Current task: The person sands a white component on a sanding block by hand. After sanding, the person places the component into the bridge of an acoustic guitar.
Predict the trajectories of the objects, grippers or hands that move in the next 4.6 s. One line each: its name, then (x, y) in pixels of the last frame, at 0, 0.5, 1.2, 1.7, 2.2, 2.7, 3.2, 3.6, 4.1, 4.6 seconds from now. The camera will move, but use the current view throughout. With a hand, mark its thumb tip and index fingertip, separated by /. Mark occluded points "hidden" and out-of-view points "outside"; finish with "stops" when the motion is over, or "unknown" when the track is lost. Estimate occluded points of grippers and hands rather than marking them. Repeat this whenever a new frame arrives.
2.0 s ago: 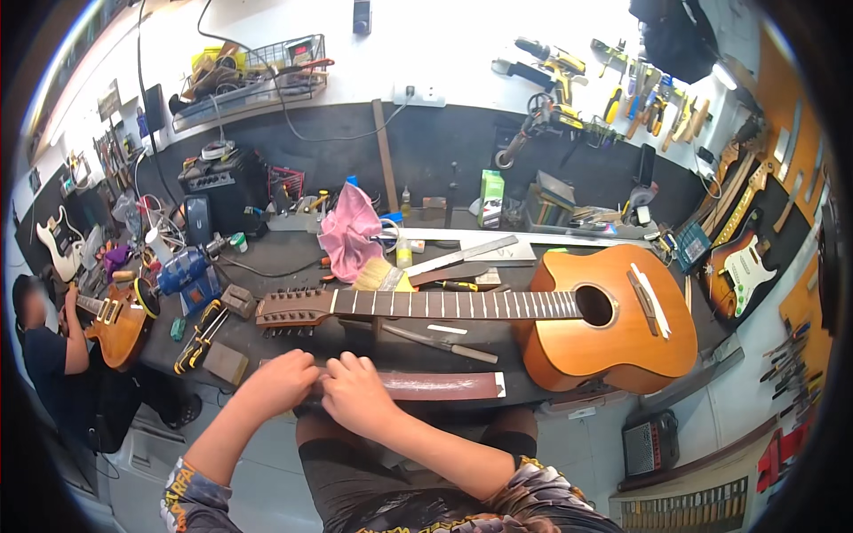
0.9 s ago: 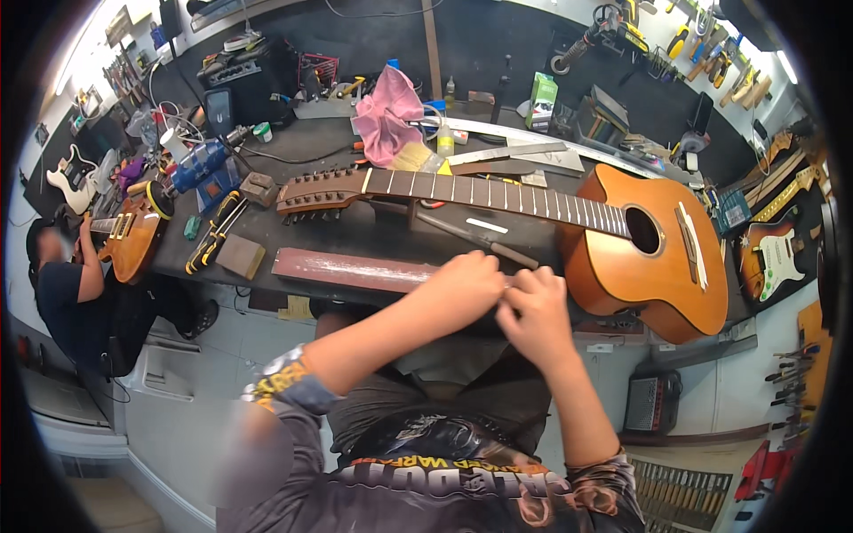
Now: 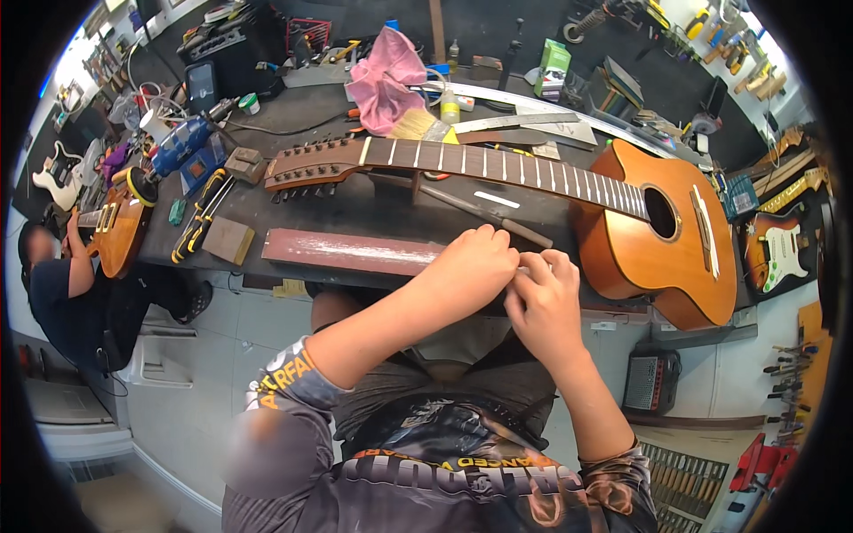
small white guitar saddle: hidden hidden hidden hidden hidden hidden (418, 296) (451, 322) (461, 326) (480, 337)
left hand: (495, 272)/(496, 267) (365, 265)/(372, 259) (323, 259)/(330, 249) (465, 280)/(472, 274) (421, 276)/(430, 268) (345, 261)/(356, 253) (393, 300)/(405, 293) (443, 318)/(454, 304) (445, 330)/(460, 319) (478, 335)/(487, 326)
right hand: (510, 291)/(511, 278) (399, 290)/(395, 263) (356, 276)/(350, 254) (493, 295)/(487, 279) (456, 293)/(447, 272) (376, 275)/(375, 261) (416, 313)/(425, 292) (448, 327)/(462, 320) (462, 334)/(478, 327) (496, 311)/(473, 317)

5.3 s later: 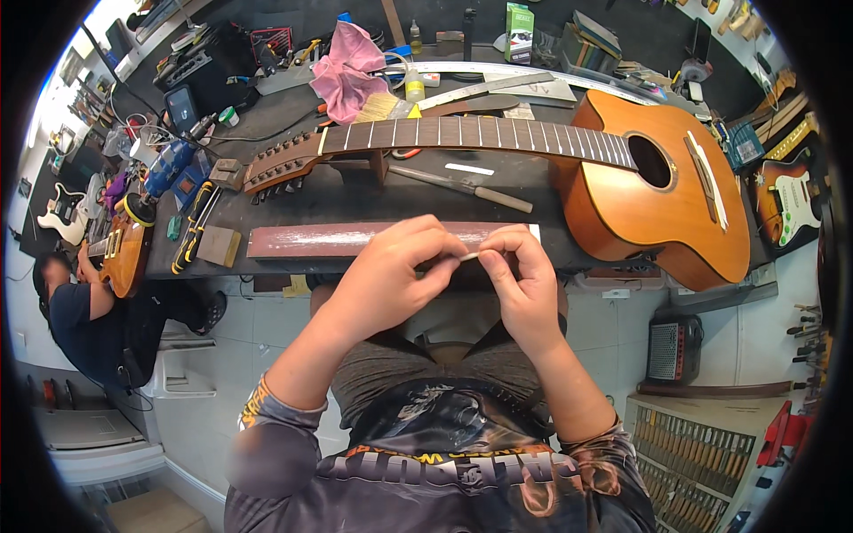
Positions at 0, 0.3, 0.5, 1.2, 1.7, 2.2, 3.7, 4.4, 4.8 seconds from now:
small white guitar saddle: (468, 256) (469, 238) (464, 239) (476, 239) (430, 236) (416, 236) (416, 226) hidden hidden
left hand: (451, 265)/(458, 256) (440, 246)/(446, 236) (439, 250)/(443, 241) (450, 252)/(446, 247) (402, 251)/(403, 242) (388, 253)/(396, 240) (391, 254)/(406, 240) (462, 257)/(472, 245) (329, 258)/(341, 241)
right hand: (481, 254)/(483, 249) (494, 251)/(494, 237) (489, 257)/(482, 242) (488, 264)/(481, 244) (445, 266)/(436, 241) (433, 269)/(425, 240) (441, 265)/(431, 240) (514, 268)/(494, 243) (376, 268)/(366, 249)

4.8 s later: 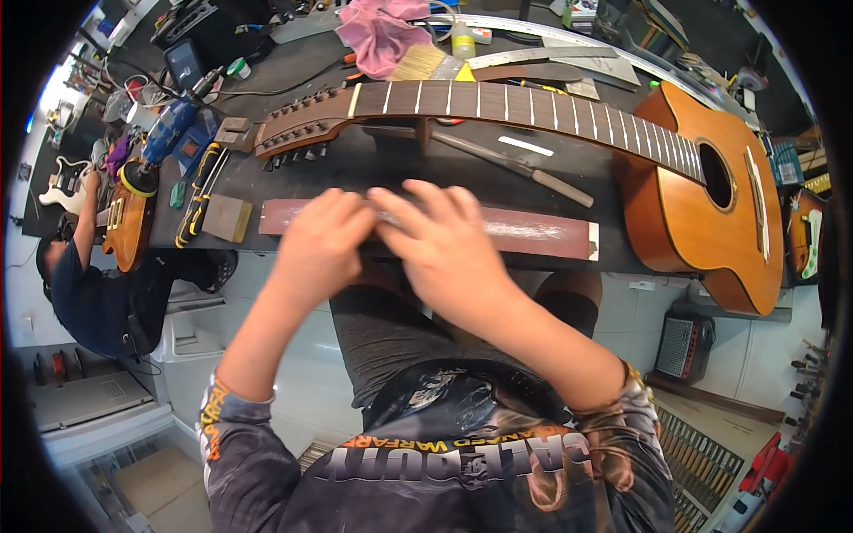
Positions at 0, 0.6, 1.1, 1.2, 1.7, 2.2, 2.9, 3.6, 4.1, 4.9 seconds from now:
small white guitar saddle: hidden hidden hidden hidden (346, 215) (549, 226) (542, 226) (420, 215) (339, 211) (340, 211)
left hand: (353, 235)/(369, 218) (494, 243)/(503, 233) (363, 239)/(376, 222) (447, 244)/(456, 230) (318, 226)/(328, 213) (520, 238)/(516, 232) (513, 236)/(508, 228) (458, 239)/(457, 228) (321, 226)/(331, 208) (337, 225)/(339, 212)
right hand: (409, 252)/(398, 228) (549, 260)/(523, 235) (416, 251)/(402, 227) (502, 257)/(483, 230) (359, 245)/(348, 217) (558, 263)/(537, 233) (555, 259)/(536, 227) (495, 252)/(482, 222) (358, 242)/(354, 223) (367, 242)/(364, 224)

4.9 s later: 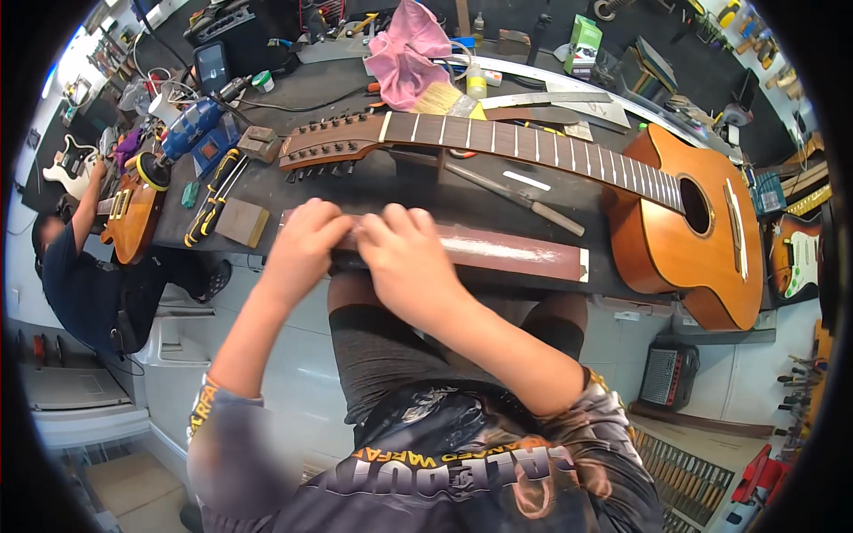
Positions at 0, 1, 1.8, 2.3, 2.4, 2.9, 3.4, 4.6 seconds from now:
small white guitar saddle: (356, 228) (524, 253) (506, 255) (443, 240) (427, 239) (348, 233) hidden (369, 233)
left hand: (351, 241)/(354, 229) (493, 266)/(507, 257) (473, 271)/(478, 259) (418, 256)/(424, 245) (476, 263)/(480, 254) (342, 250)/(344, 236) (492, 258)/(492, 251) (349, 238)/(364, 228)
right hand: (379, 259)/(378, 242) (546, 289)/(536, 260) (516, 289)/(507, 259) (459, 271)/(456, 249) (518, 281)/(511, 252) (367, 264)/(371, 252) (528, 284)/(520, 254) (387, 261)/(390, 252)

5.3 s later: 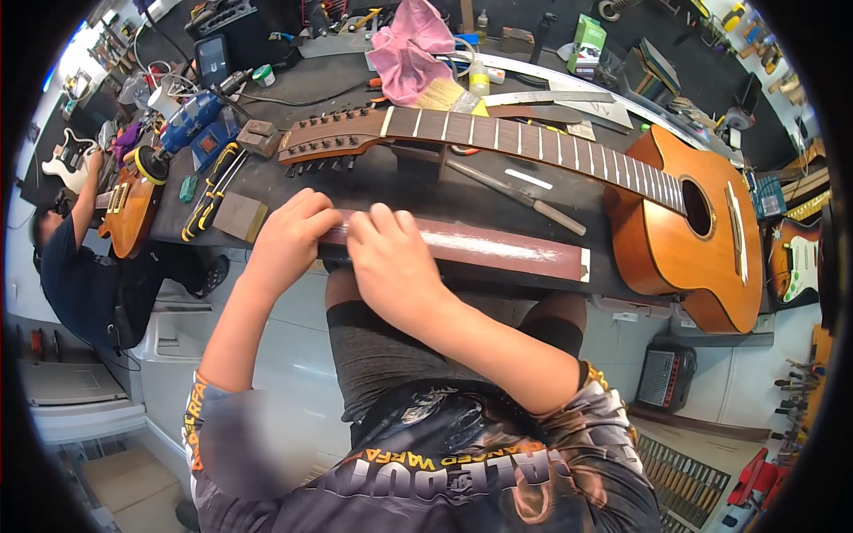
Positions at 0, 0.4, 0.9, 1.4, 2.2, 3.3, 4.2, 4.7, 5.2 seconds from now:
small white guitar saddle: (343, 225) (521, 244) (514, 247) (531, 251) hidden (427, 289) (474, 313) (485, 270) (509, 249)
left hand: (332, 234)/(339, 225) (492, 257)/(493, 249) (481, 253)/(499, 245) (494, 258)/(508, 249) (453, 253)/(453, 244) (429, 281)/(418, 280) (470, 316)/(472, 305) (463, 273)/(469, 264) (490, 252)/(498, 246)
right hand: (366, 258)/(370, 248) (526, 280)/(516, 245) (534, 280)/(523, 249) (541, 282)/(534, 254) (489, 273)/(484, 249) (418, 289)/(422, 263) (459, 316)/(472, 301) (502, 281)/(510, 276) (518, 254)/(521, 251)

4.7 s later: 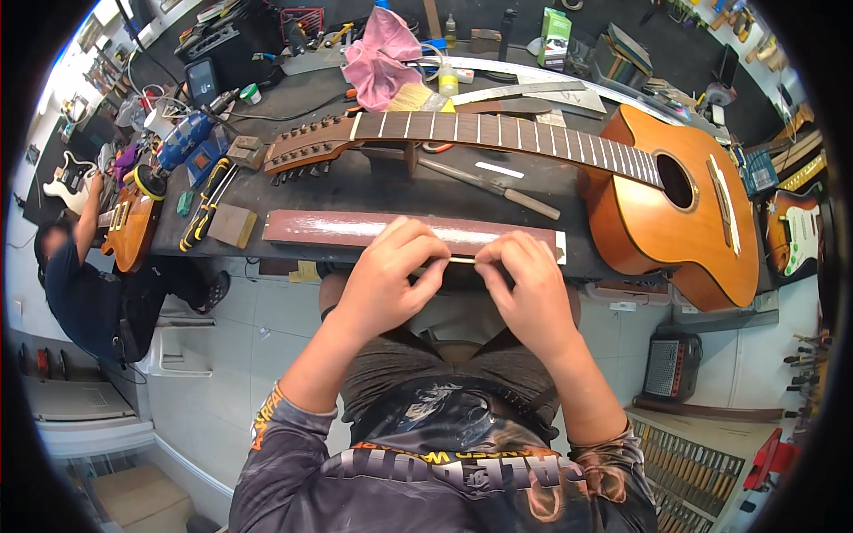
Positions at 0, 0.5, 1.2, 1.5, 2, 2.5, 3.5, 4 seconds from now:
small white guitar saddle: (461, 260) (487, 239) (496, 240) (506, 240) (458, 234) (482, 233) (529, 230) hidden
left hand: (440, 264)/(444, 254) (468, 244)/(476, 237) (475, 246)/(478, 238) (479, 250)/(482, 242) (425, 249)/(427, 243) (434, 251)/(435, 243) (494, 248)/(494, 240) (337, 239)/(343, 223)
right hand: (480, 270)/(486, 264) (496, 244)/(500, 241) (517, 261)/(511, 242) (520, 265)/(511, 243) (461, 257)/(461, 246) (471, 254)/(466, 245) (527, 257)/(521, 244) (369, 238)/(370, 232)

